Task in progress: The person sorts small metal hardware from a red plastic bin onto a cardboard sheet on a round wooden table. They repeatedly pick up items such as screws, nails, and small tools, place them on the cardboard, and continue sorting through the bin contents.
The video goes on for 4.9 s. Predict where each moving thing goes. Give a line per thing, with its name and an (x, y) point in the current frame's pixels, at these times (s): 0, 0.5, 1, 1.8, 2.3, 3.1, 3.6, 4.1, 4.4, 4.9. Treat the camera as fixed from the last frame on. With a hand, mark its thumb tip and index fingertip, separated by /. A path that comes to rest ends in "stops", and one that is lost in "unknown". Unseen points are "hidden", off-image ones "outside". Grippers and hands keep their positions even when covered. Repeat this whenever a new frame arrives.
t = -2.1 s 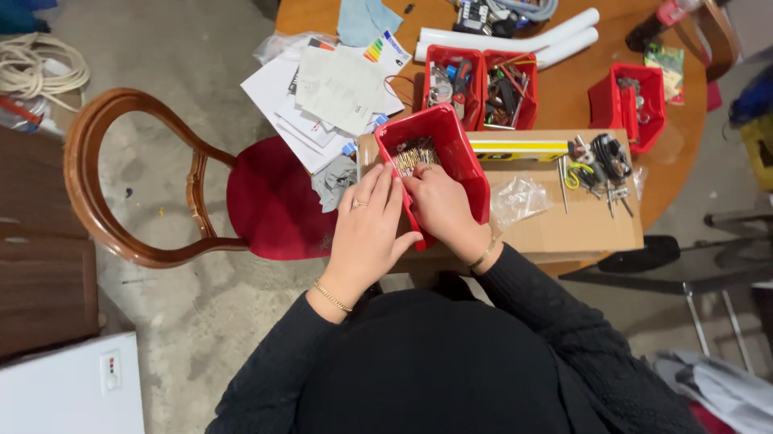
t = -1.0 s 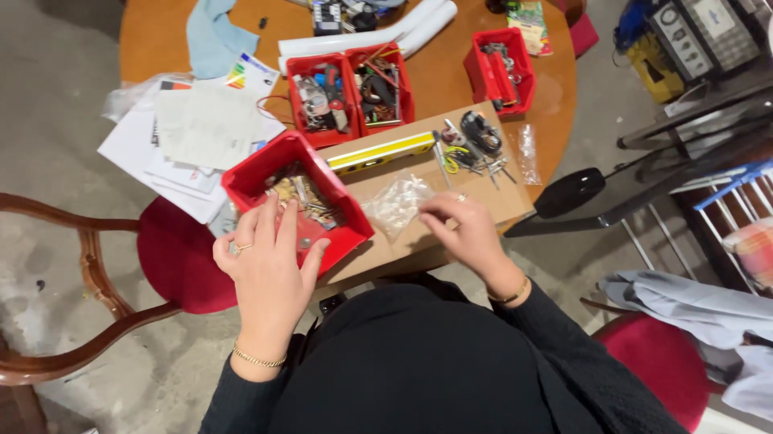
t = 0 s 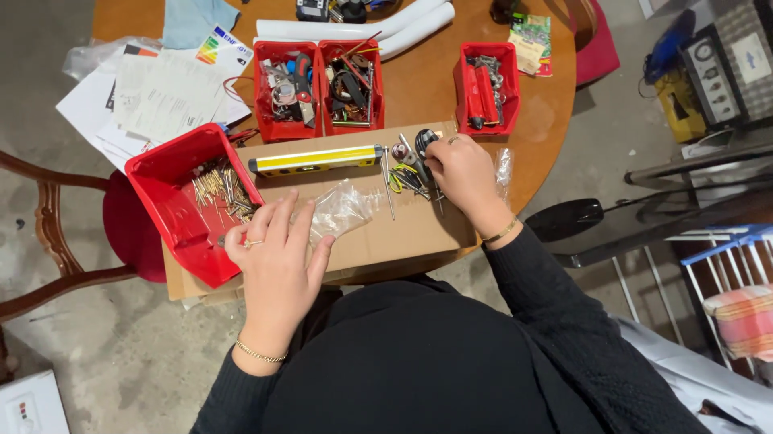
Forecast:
small metal hardware piece: hidden hidden hidden hidden (244, 244) (450, 183) (453, 159) (445, 156) (440, 160) hidden
left hand: (332, 235)/(312, 205) (296, 246)/(273, 215) (197, 260)/(155, 222) (189, 272)/(151, 219) (170, 265)/(144, 216) (288, 238)/(274, 218) (341, 241)/(328, 223) (362, 251)/(350, 236) (352, 260)/(340, 245) (287, 276)/(273, 259)
right hand: (433, 161)/(432, 159) (411, 184)/(413, 181) (257, 234)/(252, 231) (235, 241)/(235, 230) (246, 244)/(244, 239) (452, 182)/(457, 182) (455, 163)/(456, 159) (447, 159)/(449, 156) (446, 162)/(447, 158) (408, 193)/(404, 187)

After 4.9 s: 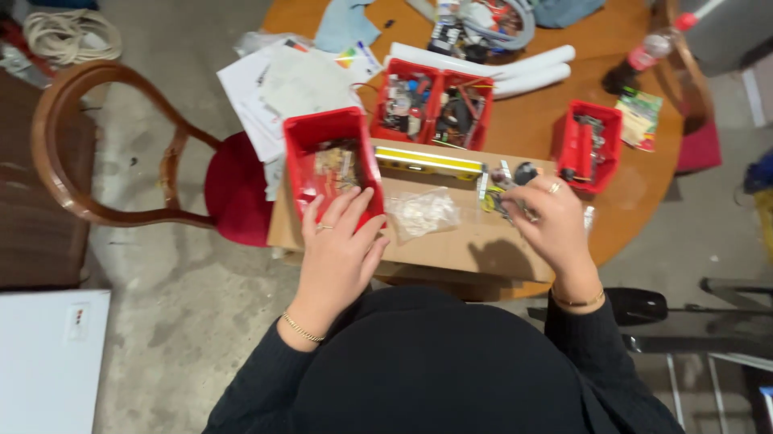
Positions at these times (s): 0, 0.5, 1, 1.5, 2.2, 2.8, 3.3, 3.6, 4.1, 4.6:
thin metal nail: hidden hidden hidden hidden (460, 199) (549, 185) (540, 179) (538, 178) hidden hidden
left hand: (389, 237)/(382, 219) (302, 215)/(292, 184) (308, 207)/(298, 162) (306, 207)/(296, 161) (319, 180)/(316, 158) (406, 201)/(403, 165) (418, 214)/(412, 183) (410, 218)/(405, 188) (397, 219)/(391, 189) (327, 213)/(314, 186)
right hand: (505, 204)/(503, 197) (341, 198)/(336, 186) (340, 168)/(340, 145) (330, 165)/(332, 161) (468, 201)/(474, 200) (551, 190)/(557, 188) (542, 181)/(544, 180) (539, 178)/(542, 178) (522, 177)/(522, 174) (481, 182)/(480, 174)

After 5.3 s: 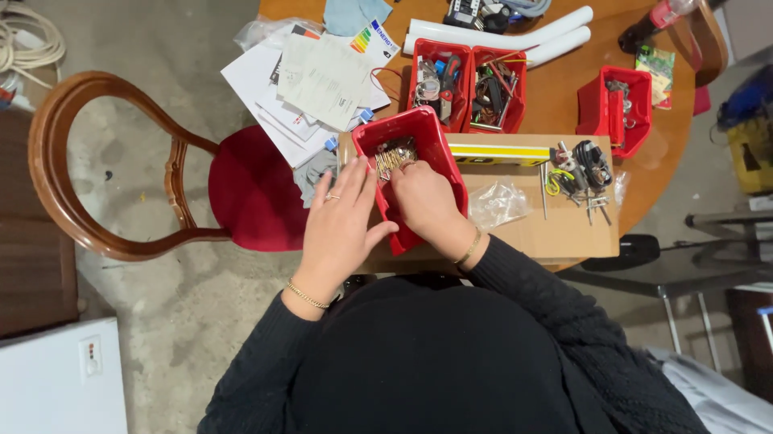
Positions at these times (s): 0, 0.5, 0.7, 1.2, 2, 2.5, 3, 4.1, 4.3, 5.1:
left hand: (399, 227)/(374, 172) (397, 225)/(372, 166) (397, 225)/(372, 166) (395, 225)/(373, 168) (520, 212)/(503, 170) (547, 222)/(517, 188) (533, 231)/(510, 200) (397, 226)/(382, 191) (401, 230)/(390, 187) (396, 227)/(390, 187)
right hand: (404, 188)/(404, 185) (403, 174)/(404, 177) (401, 175)/(403, 178) (418, 188)/(426, 188) (587, 173)/(591, 173) (584, 166)/(585, 168) (607, 169)/(613, 162) (399, 189)/(396, 177) (400, 172)/(398, 153) (401, 163)/(400, 158)

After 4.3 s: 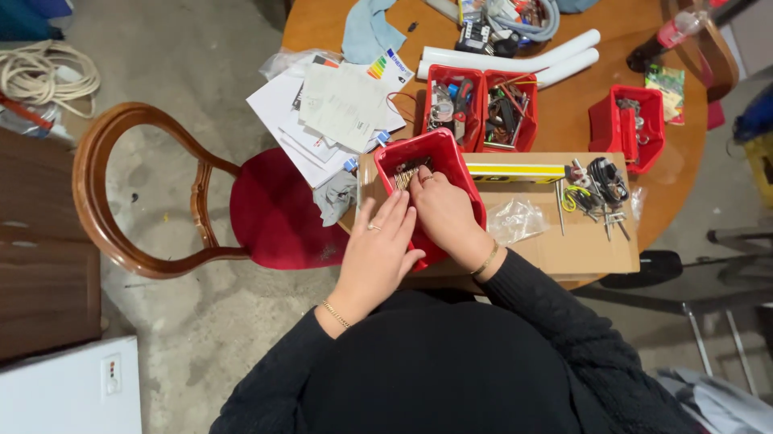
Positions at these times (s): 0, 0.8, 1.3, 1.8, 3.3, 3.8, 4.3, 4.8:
small silver metal pin: hidden hidden (466, 213) (636, 208) (584, 161) (582, 160) hidden hidden
left hand: (424, 251)/(413, 210) (419, 249)/(412, 210) (420, 243)/(422, 197) (479, 227)/(475, 189) (510, 252)/(505, 223) (506, 252)/(504, 224) (511, 251)/(507, 224) (474, 254)/(467, 227)
right hand: (420, 195)/(417, 176) (420, 185)/(420, 181) (471, 217)/(469, 207) (632, 210)/(644, 203) (586, 167)/(584, 159) (582, 166)/(580, 157) (596, 165)/(590, 157) (564, 210)/(558, 200)

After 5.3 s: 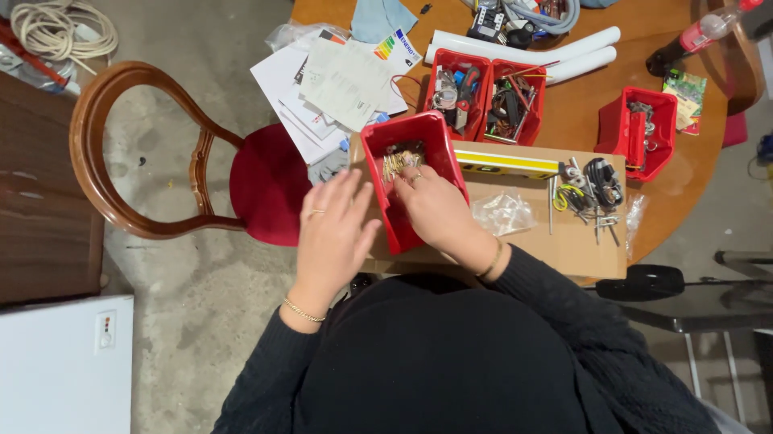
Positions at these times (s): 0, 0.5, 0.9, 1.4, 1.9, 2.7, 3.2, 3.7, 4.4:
small thin nail: hidden hidden hidden (411, 176) (592, 200) (611, 181) (600, 174) hidden hidden
left hand: (380, 220)/(372, 186) (378, 214)/(381, 177) (375, 212)/(379, 177) (384, 209)/(383, 176) (444, 205)/(444, 187) (525, 222)/(522, 206) (527, 229)/(522, 215) (523, 226)/(518, 213) (487, 229)/(485, 211)
right hand: (405, 198)/(399, 185) (398, 174)/(391, 155) (401, 171)/(397, 160) (420, 182)/(417, 176) (593, 209)/(599, 201) (614, 187)/(615, 181) (608, 178)/(606, 178) (607, 178)/(607, 175) (633, 162)/(631, 148)

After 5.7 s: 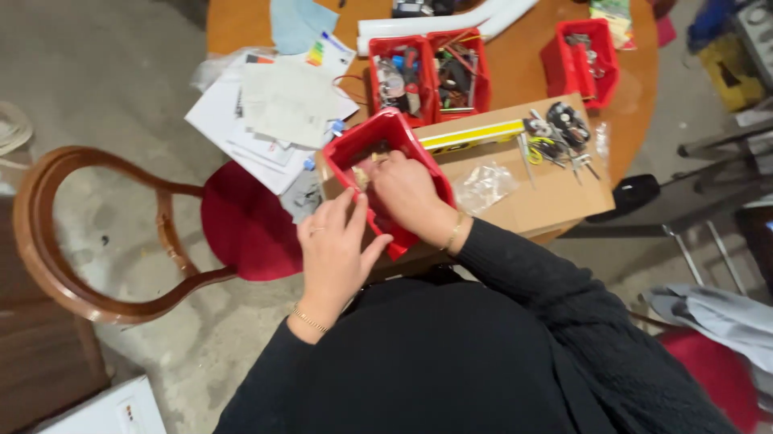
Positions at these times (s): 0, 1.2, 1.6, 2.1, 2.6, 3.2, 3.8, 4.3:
red plastic bin of brass screws and nails: (388, 180) (383, 200) (393, 199) (405, 211) (407, 211) (389, 219) (385, 200) (385, 200)
small silver screw: hidden (438, 195) (466, 203) (472, 210) (479, 208) (456, 212) (525, 160) (603, 146)
left hand: (390, 236)/(363, 198) (374, 230)/(343, 198) (384, 240)/(342, 206) (395, 245)/(347, 216) (393, 247)/(357, 217) (372, 251)/(340, 211) (375, 225)/(329, 191) (519, 201)/(509, 149)
right hand: (378, 176)/(376, 173) (442, 201)/(440, 195) (467, 202)/(466, 196) (471, 212)/(468, 205) (473, 212)/(473, 205) (455, 216)/(454, 208) (523, 168)/(527, 166) (602, 146)/(604, 140)

